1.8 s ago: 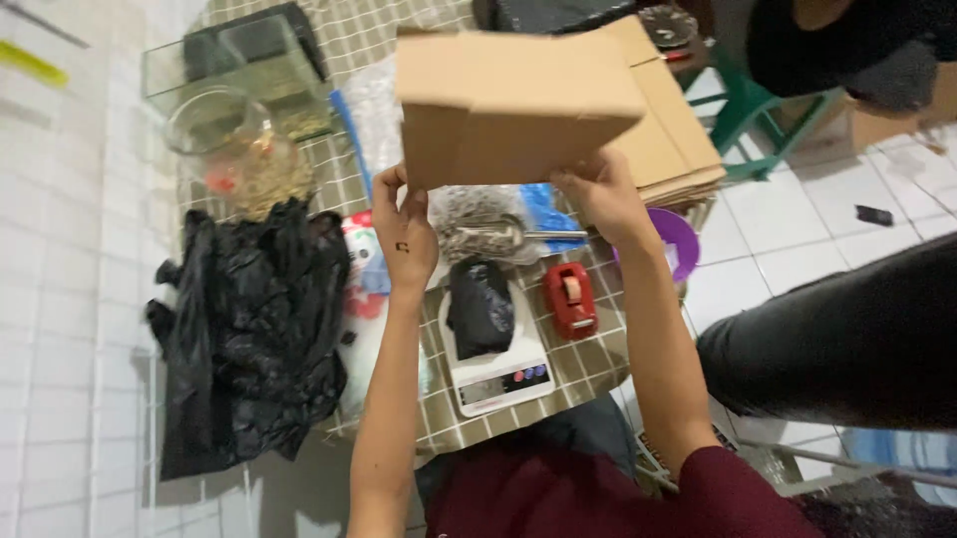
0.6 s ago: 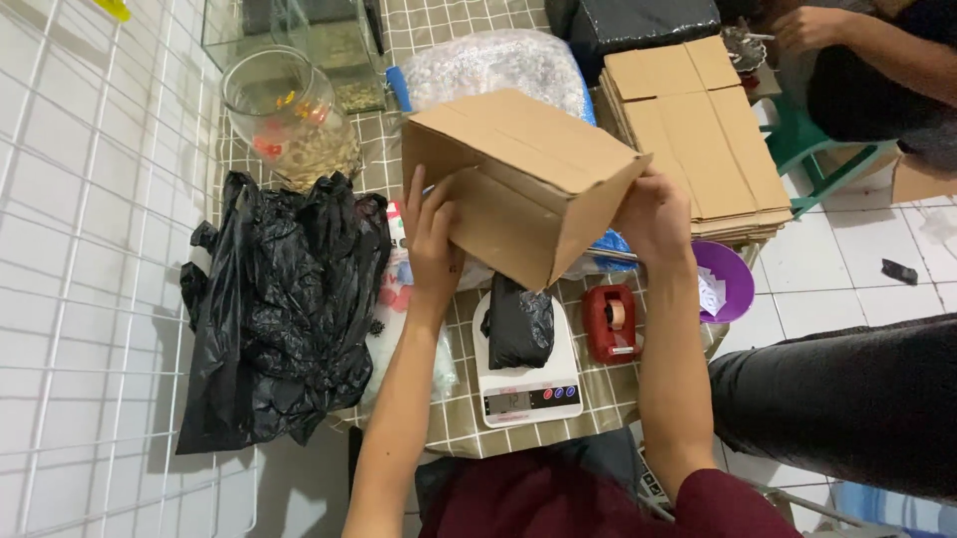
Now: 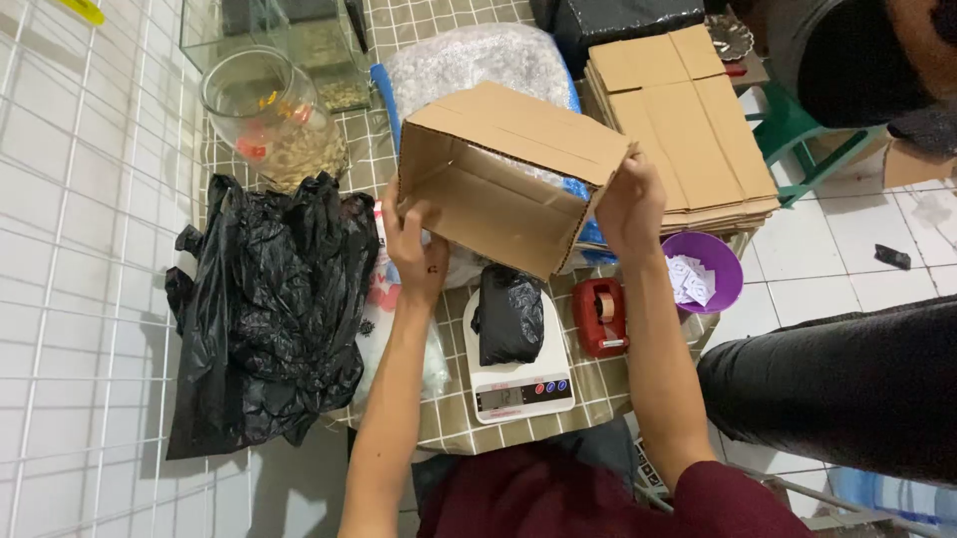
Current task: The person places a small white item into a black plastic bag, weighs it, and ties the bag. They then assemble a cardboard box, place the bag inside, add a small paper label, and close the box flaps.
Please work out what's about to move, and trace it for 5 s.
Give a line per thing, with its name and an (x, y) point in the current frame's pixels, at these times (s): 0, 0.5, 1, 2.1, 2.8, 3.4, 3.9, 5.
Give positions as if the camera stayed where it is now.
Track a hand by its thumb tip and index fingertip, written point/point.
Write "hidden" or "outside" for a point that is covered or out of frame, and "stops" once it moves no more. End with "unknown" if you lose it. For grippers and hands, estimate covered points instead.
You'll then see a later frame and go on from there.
brown cardboard box: (508, 176) (523, 178) (561, 225) (500, 220) (503, 215) (506, 217) (504, 201) (527, 171)
left hand: (429, 212)/(434, 211) (465, 238)/(428, 192) (473, 221)/(493, 168) (427, 208)/(410, 139) (430, 211)/(404, 148) (429, 215)/(404, 156) (410, 200)/(397, 164) (461, 234)/(457, 176)
right hand: (626, 165)/(618, 148) (654, 154)/(621, 131) (686, 150)/(637, 127) (611, 165)/(580, 155) (596, 219)/(558, 162) (575, 219)/(571, 167) (585, 203)/(570, 169) (601, 190)/(574, 156)

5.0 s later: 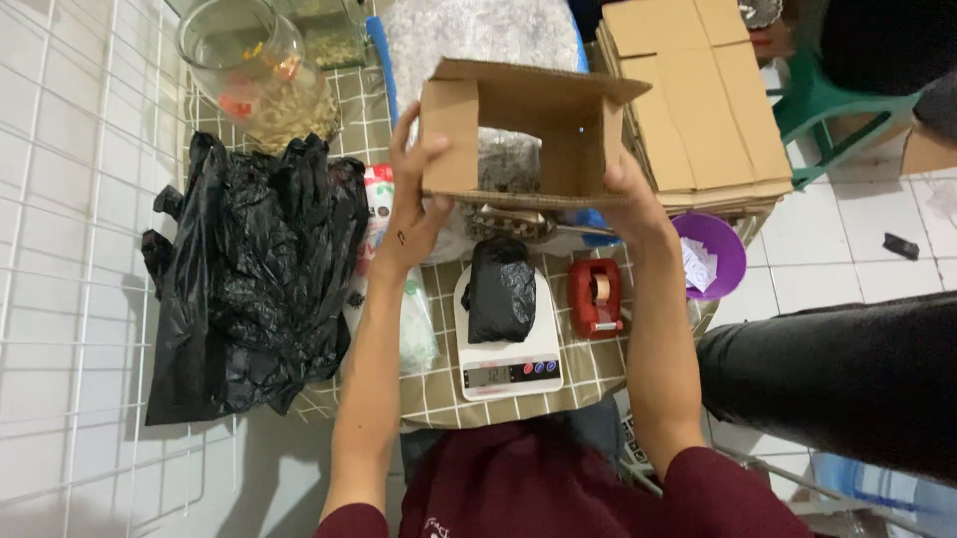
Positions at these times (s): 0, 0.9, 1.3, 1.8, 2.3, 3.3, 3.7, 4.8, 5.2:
brown cardboard box: (523, 138) (522, 133) (514, 167) (489, 169) (425, 202) (373, 304) (379, 305) (336, 306) (336, 300)
left hand: (448, 204)/(446, 140) (425, 176)/(424, 128) (445, 200)/(382, 118) (424, 211)/(369, 121) (312, 217)/(309, 143) (367, 257)/(348, 213) (366, 245)/(350, 219) (288, 226)/(277, 241) (311, 203)/(289, 237)
right hand: (602, 162)/(577, 124) (640, 169)/(603, 123) (563, 195)/(578, 110) (541, 220)/(559, 135) (503, 266)/(518, 202) (405, 353)/(404, 302) (421, 337)/(422, 294) (361, 371)/(352, 318) (359, 368)/(358, 326)

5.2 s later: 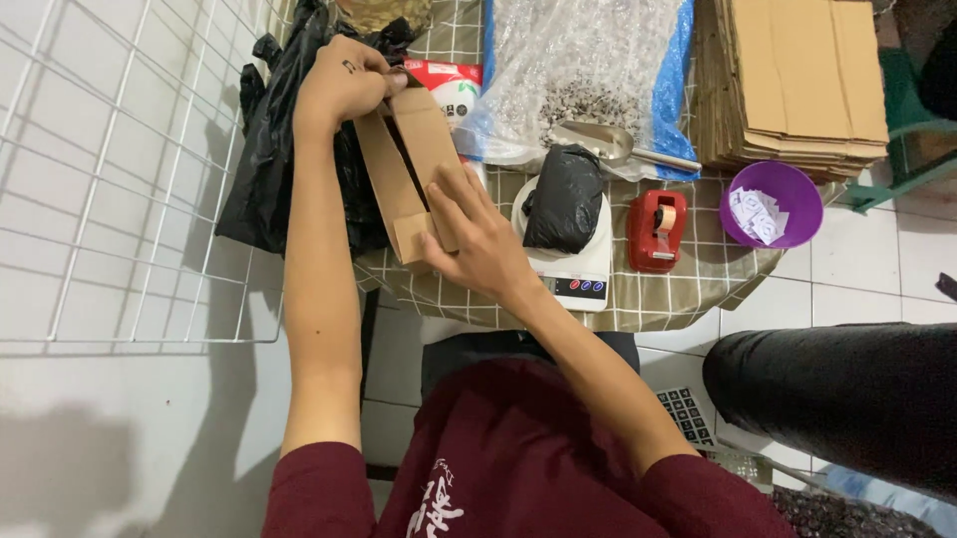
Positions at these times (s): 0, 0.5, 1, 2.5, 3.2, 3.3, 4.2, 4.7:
brown cardboard box: (411, 167) (421, 177) (463, 136) (677, 128) (485, 142) (450, 158) (446, 186) (449, 188)
left hand: (403, 73)/(377, 99) (431, 138)/(418, 96) (427, 87)/(381, 43) (556, 188)/(563, 162) (408, 217)/(396, 185) (361, 216)/(352, 189) (416, 267)/(437, 268) (443, 206)/(436, 190)
right hand: (424, 232)/(433, 188) (436, 224)/(439, 190) (503, 195)/(533, 147) (673, 266)/(690, 220) (560, 219)/(546, 207) (537, 217)/(521, 216) (483, 227)/(487, 205) (461, 274)/(472, 253)

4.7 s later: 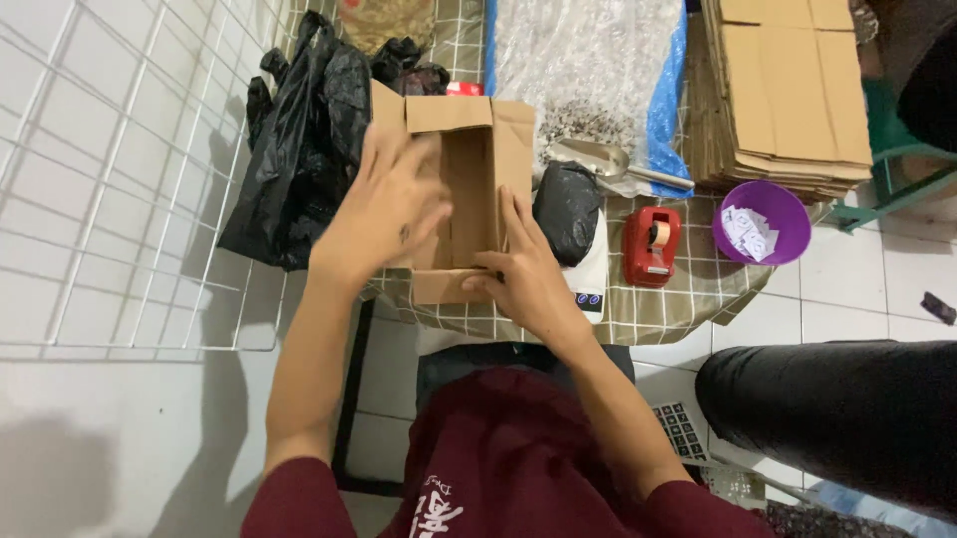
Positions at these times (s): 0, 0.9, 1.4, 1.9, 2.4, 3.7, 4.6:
brown cardboard box: (453, 197) (448, 187) (465, 173) (465, 173) (452, 180) (461, 183) (461, 180)
small black plastic-wrapped package: (567, 211) (567, 211) (567, 211) (567, 201) (567, 194) (443, 169) (449, 176)
left hand: (446, 215)/(439, 200) (432, 133)/(443, 76) (459, 94)/(428, 16) (630, 205)/(624, 161) (546, 294)/(533, 230) (512, 282)/(520, 264) (513, 282)/(517, 261)
right hand: (462, 282)/(472, 262) (466, 273)/(481, 270) (779, 187)/(719, 172) (623, 158)/(599, 145) (535, 223)/(592, 170) (448, 169)/(461, 146) (449, 199)/(437, 163)

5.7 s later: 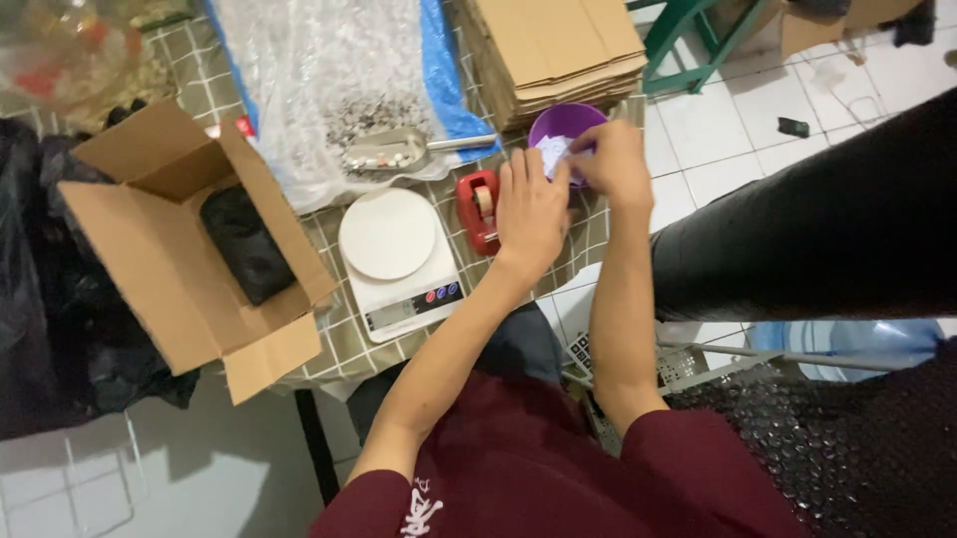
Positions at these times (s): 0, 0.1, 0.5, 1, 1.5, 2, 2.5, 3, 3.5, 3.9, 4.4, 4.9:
brown cardboard box: (202, 251) (202, 251) (202, 251) (202, 251) (202, 251) (202, 251) (202, 251) (202, 251) (202, 251) (204, 258) (326, 115) (374, 92)
small black plastic-wrapped package: (247, 244) (247, 244) (247, 244) (247, 244) (247, 244) (247, 244) (247, 244) (247, 244) (247, 244) (250, 248) (354, 136) (386, 111)
small white paper label: hidden hidden hidden hidden (576, 147) (570, 155) (551, 152) (528, 169) (275, 253) (269, 266) (393, 146) (428, 105)
left hand: (562, 221)/(558, 166) (557, 217)/(554, 162) (548, 181)/(547, 166) (547, 178)/(544, 163) (554, 222)/(549, 144) (568, 152)/(567, 146) (538, 139)/(542, 125) (518, 153)/(521, 136) (63, 410)/(62, 407) (183, 331)/(156, 313) (239, 195)/(254, 170) (281, 58)/(352, 69)
right hand: (571, 163)/(571, 150) (568, 163)/(569, 155) (561, 169)/(561, 161) (565, 168)/(566, 153) (577, 139)/(583, 143) (576, 142)/(576, 146) (566, 152)/(562, 146) (514, 188)/(516, 173) (290, 259)/(289, 253) (273, 263)/(280, 267) (396, 156)/(402, 144) (430, 109)/(435, 96)

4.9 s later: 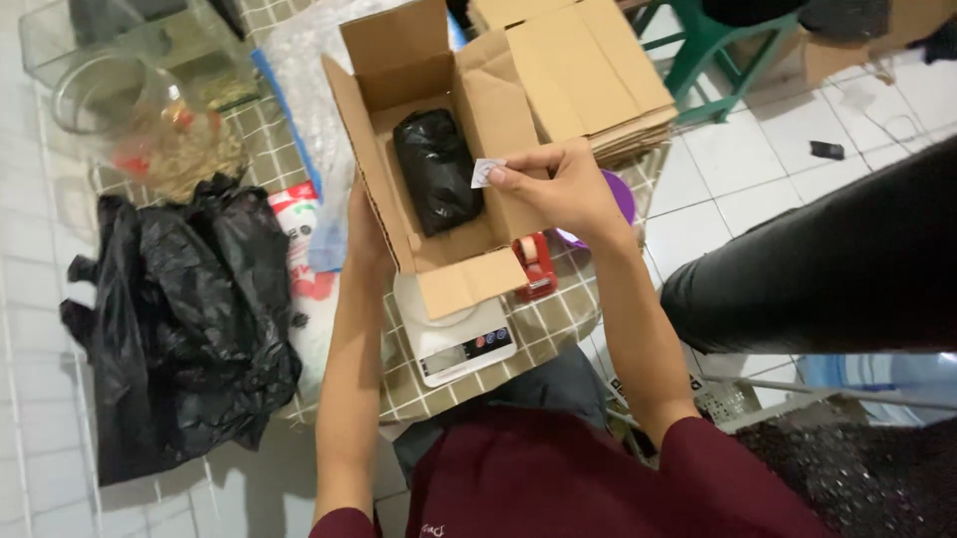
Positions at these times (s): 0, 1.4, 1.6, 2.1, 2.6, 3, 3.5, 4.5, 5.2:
brown cardboard box: (431, 157) (391, 166) (384, 167) (377, 159) (295, 256) (301, 305) (299, 308) (302, 323) (302, 311)
small black plastic-wrapped package: (438, 170) (383, 196) (388, 196) (387, 189) (309, 282) (321, 325) (320, 322) (309, 346) (302, 326)
small white paper label: (486, 173) hidden (380, 189) (376, 185) (304, 290) (316, 333) (316, 330) hidden (309, 328)
left hand: (360, 142)/(411, 140) (310, 165)/(359, 148) (312, 169)/(358, 146) (312, 177)/(341, 155) (223, 281)/(279, 260) (208, 354)/(181, 323) (208, 264)/(229, 226) (293, 306)/(279, 288) (344, 399)/(276, 403)
right hand: (489, 177)/(492, 165) (406, 191)/(402, 196) (398, 183)/(375, 182) (441, 240)/(419, 181) (370, 311)/(374, 261) (378, 344)/(372, 296) (375, 349)/(349, 307) (273, 257)/(254, 223) (309, 237)/(296, 210)

